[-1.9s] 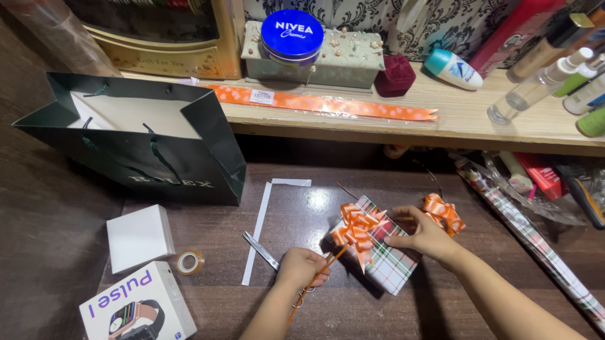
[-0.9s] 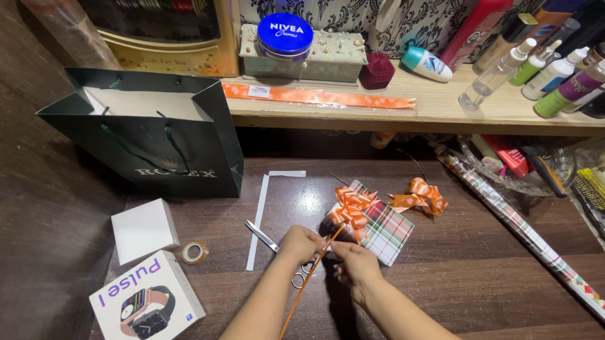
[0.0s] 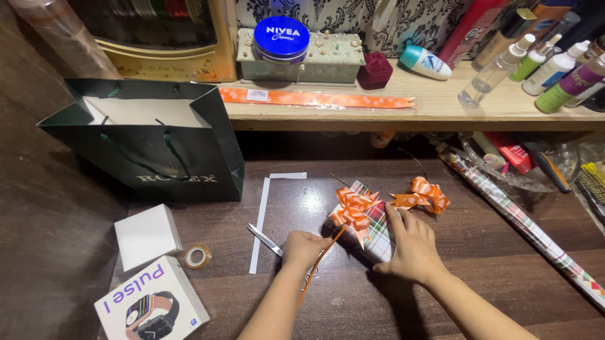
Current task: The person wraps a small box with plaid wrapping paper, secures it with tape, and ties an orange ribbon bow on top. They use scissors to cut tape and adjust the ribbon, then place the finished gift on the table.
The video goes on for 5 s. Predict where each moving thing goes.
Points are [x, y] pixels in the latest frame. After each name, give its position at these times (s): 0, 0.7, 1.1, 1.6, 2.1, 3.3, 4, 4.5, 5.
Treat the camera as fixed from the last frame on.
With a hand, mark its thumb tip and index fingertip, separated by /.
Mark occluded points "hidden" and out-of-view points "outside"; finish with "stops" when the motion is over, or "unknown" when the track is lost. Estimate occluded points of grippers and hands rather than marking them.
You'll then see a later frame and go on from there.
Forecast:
plaid wrapped gift box: [369, 229] [358, 245] [363, 232] [356, 223] [359, 227] [347, 189] [388, 261] [374, 274] [354, 281]
orange ribbon bow: [353, 210] [349, 207] [342, 195] [343, 196] [343, 196] [304, 176] [358, 216] [357, 235] [345, 242]
left hand: [329, 243]/[322, 246] [342, 226]/[339, 226] [342, 207]/[337, 207] [332, 204]/[338, 205] [326, 246]/[340, 212] [310, 198]/[306, 176] [335, 281]/[350, 236] [331, 289]/[360, 259] [321, 294]/[336, 268]
right hand: [376, 270]/[389, 200] [386, 264]/[376, 221] [385, 238]/[389, 203] [361, 228]/[363, 226] [331, 246]/[326, 247] [353, 249]/[350, 249] [383, 228]/[377, 226] [368, 224]/[363, 221] [367, 234]/[363, 231]

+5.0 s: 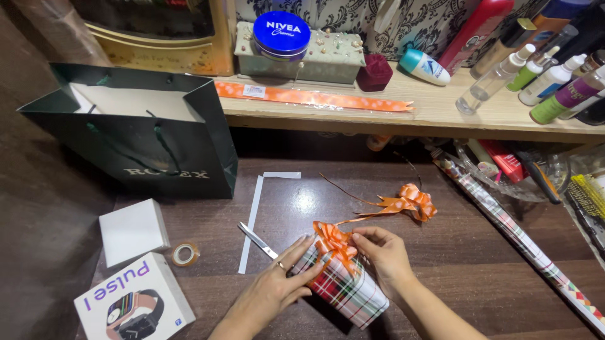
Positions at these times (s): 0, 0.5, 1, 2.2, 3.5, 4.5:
plaid wrapped gift box: [342, 283] [328, 304] [346, 300] stops
orange ribbon bow: [335, 244] [311, 261] [308, 270] [342, 258] [330, 263] [330, 263]
silver scissors: [265, 248] [265, 248] [265, 248] [265, 248] [265, 248] [248, 246]
small roll of tape: [185, 254] [185, 254] [185, 254] [185, 254] hidden [162, 267]
left hand: [309, 296]/[325, 270] [301, 315]/[292, 282] [262, 288]/[249, 268] [319, 262]/[298, 245] [182, 261]/[182, 253] [169, 281]/[161, 276]
right hand: [357, 237]/[353, 233] [346, 256]/[344, 244] [358, 234]/[357, 221] [374, 236]/[377, 215] [321, 215]/[320, 204] [266, 250]/[267, 244]

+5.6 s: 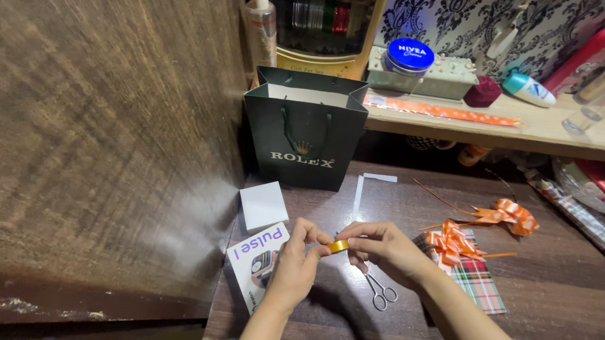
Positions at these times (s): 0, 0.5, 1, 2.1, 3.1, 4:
small roll of tape: [337, 246] [343, 248] [343, 240] [343, 243] [339, 222] [332, 227]
left hand: [324, 247]/[317, 239] [318, 245]/[323, 233] [341, 257]/[339, 221] [339, 249]/[348, 235] [336, 240]/[325, 218] [324, 224]/[330, 213]
right hand: [352, 244]/[340, 242] [353, 250]/[352, 250] [360, 238]/[357, 239] [357, 243]/[352, 243] [350, 233]/[343, 230] [344, 230]/[335, 227]

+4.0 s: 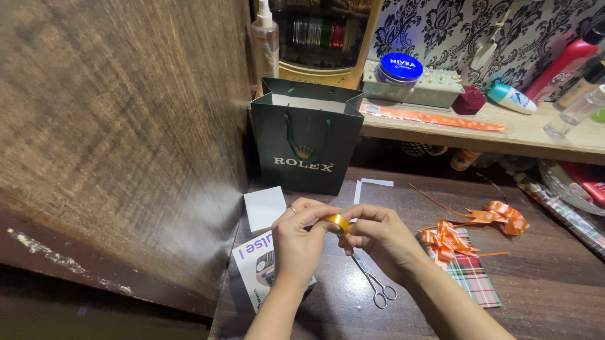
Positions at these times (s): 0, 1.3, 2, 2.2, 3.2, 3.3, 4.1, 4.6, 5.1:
silver scissors: [368, 276] [368, 276] [368, 276] [368, 276] [368, 276] [368, 276] [369, 270] [386, 263] [379, 268]
small roll of tape: [337, 223] [338, 222] [334, 235] [338, 238] [334, 245] [335, 247] [329, 252] stops
left hand: [330, 220]/[335, 209] [331, 219]/[338, 208] [334, 227]/[339, 218] [337, 228]/[341, 221] [353, 246]/[352, 232] [356, 250]/[360, 238] [342, 263]/[334, 229] [332, 262]/[330, 226] [333, 265]/[339, 227]
right hand: [349, 226]/[340, 224] [356, 221]/[345, 223] [349, 233]/[346, 222] [349, 229]/[352, 223] [358, 217]/[364, 222] [359, 220]/[364, 225] [393, 288]/[390, 281] [393, 290]/[392, 278] [399, 301]/[398, 284]

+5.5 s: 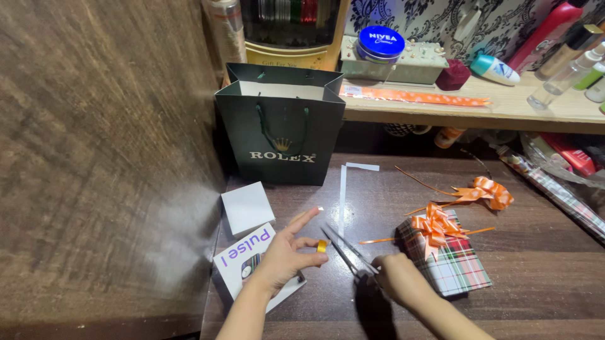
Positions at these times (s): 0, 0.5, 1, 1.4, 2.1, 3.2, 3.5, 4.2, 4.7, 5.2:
orange ribbon bow: [437, 226] [437, 226] [437, 226] [422, 225] [417, 228] [416, 232] [423, 229] [437, 225] [434, 229] [432, 230]
silver scissors: [357, 256] [349, 244] stops
small roll of tape: [321, 247] [338, 256] [342, 247] [340, 233] stops
left hand: [325, 262]/[318, 211] [342, 272]/[334, 214] [349, 260]/[334, 208] [345, 242]/[340, 213] [374, 237]/[362, 228] [370, 242]/[365, 242] [394, 251]/[386, 238] [422, 222]/[417, 212] [429, 210]/[427, 189] [419, 204]/[427, 193]
right hand: [382, 272]/[375, 267] [356, 230]/[347, 235] [378, 219]/[373, 220] [500, 223]/[519, 208] [485, 231]/[498, 206] [492, 223]/[505, 199] [493, 208]/[503, 180] [460, 206]/[470, 183] [450, 206]/[460, 187] [446, 204]/[451, 183]

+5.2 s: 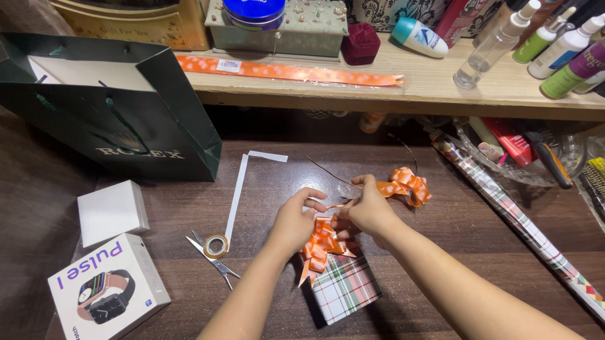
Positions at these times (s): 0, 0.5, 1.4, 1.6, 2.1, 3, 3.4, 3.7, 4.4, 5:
orange ribbon bow: [324, 242] [321, 241] [325, 247] [325, 246] [325, 244] [323, 246] [322, 245] [319, 246] [314, 249] [312, 250]
left hand: [311, 211]/[324, 197] [315, 216]/[325, 212] [318, 234]/[319, 223] [319, 232]/[319, 224] [312, 224]/[322, 219] [311, 232]/[324, 218] [315, 221]/[318, 223] [313, 228]/[307, 228] [308, 237]/[295, 232] [307, 238]/[296, 232]
right hand: [340, 211]/[355, 183] [346, 215]/[355, 192] [371, 205]/[387, 184] [363, 231]/[377, 198] [355, 228]/[360, 198] [347, 228]/[341, 191] [345, 229]/[332, 193] [347, 223]/[342, 190] [342, 231]/[345, 242] [329, 232]/[334, 243]

